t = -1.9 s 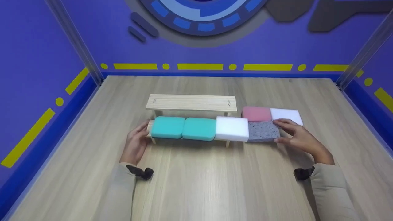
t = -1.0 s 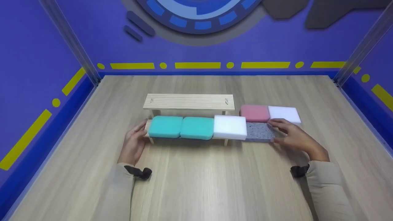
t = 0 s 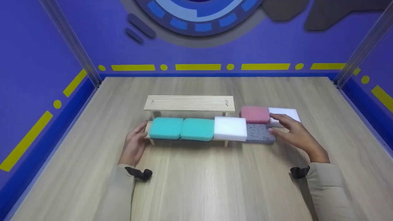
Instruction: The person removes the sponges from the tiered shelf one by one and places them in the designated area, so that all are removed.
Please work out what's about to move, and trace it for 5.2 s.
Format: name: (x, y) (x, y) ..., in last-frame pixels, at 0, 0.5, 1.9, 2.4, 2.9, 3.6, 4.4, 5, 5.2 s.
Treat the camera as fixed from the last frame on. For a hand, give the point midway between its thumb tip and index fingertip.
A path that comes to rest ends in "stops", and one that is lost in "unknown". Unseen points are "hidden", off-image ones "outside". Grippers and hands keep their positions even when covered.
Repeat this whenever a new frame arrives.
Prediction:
white sponge: (230, 128) (230, 128) (230, 128) (231, 128) (231, 128) (233, 128) (243, 127) (250, 126) (253, 127)
right hand: (271, 125) (261, 125) (240, 131) (240, 132) (240, 132) (242, 131) (253, 130) (260, 129) (262, 130)

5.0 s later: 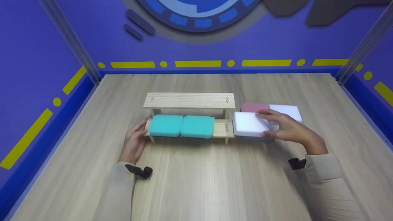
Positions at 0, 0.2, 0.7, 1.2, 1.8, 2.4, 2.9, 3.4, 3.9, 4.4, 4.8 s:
white sponge: (251, 123) (253, 124) (259, 124) (267, 124) (282, 126) (291, 128) (295, 129) (294, 131) stops
right hand: (261, 126) (263, 127) (268, 127) (277, 127) (293, 129) (300, 131) (303, 131) (302, 133) stops

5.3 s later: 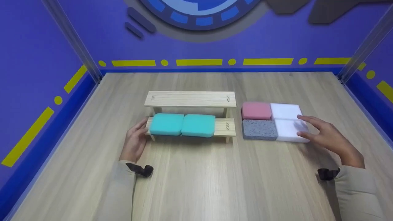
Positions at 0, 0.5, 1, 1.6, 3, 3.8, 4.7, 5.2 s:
right hand: (299, 127) (292, 123) (276, 120) (256, 119) (215, 126) (204, 127) stops

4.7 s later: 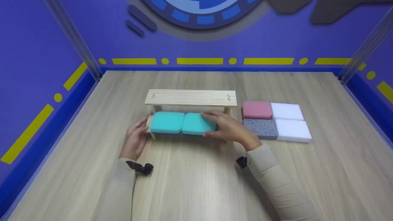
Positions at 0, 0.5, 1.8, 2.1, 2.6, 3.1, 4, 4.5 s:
teal sponge: (199, 123) (201, 124) (224, 131) (230, 132) (241, 134) (248, 136) (257, 140) (258, 142)
right hand: (205, 126) (207, 127) (230, 133) (236, 134) (245, 136) (252, 139) (260, 143) (261, 146)

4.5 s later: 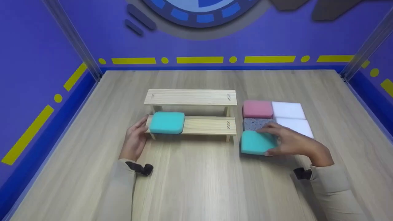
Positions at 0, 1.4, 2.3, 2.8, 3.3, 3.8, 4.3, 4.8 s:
right hand: (262, 145) (267, 149) (264, 143) (253, 132) (240, 128) (219, 124) (201, 122) (188, 124)

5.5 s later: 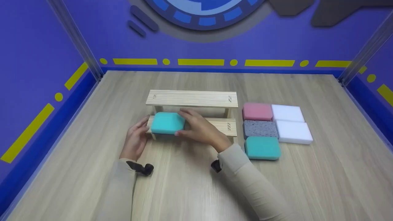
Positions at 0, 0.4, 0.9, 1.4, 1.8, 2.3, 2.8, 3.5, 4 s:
teal sponge: (168, 123) (168, 123) (172, 125) (175, 128) (179, 131) (187, 133) (198, 134) (216, 135) (235, 133)
right hand: (179, 125) (179, 126) (183, 128) (187, 131) (191, 133) (199, 135) (210, 136) (229, 136) (248, 135)

